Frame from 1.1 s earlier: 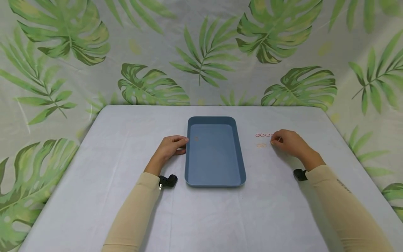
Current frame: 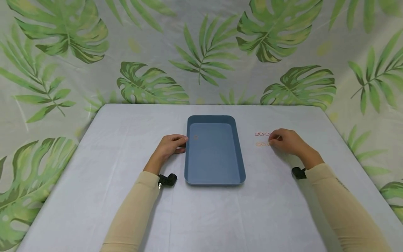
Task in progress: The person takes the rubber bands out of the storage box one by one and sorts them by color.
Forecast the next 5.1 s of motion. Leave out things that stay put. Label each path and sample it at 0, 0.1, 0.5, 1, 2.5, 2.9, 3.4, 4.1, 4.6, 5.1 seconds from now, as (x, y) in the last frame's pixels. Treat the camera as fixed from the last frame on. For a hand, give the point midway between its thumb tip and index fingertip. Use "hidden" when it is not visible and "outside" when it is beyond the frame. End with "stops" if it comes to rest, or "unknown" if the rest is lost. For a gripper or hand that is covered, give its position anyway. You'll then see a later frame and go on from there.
orange rubber band: (196, 137) (196, 137) (196, 137) (196, 137) (196, 137) (196, 137) (196, 137) (198, 132) (208, 130) (222, 130)
right hand: (272, 141) (271, 138) (261, 131) (239, 125) (198, 132) (198, 135) (199, 137) (200, 129) (211, 129) (223, 128)

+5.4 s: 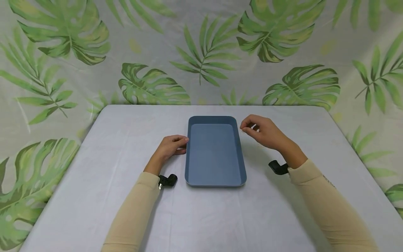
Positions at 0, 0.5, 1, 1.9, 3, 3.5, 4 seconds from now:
orange rubber band: (241, 130) (278, 135) (280, 141) (277, 145) stops
right hand: (244, 130) (280, 135) (281, 140) (279, 143) (281, 143) (283, 156) (276, 157)

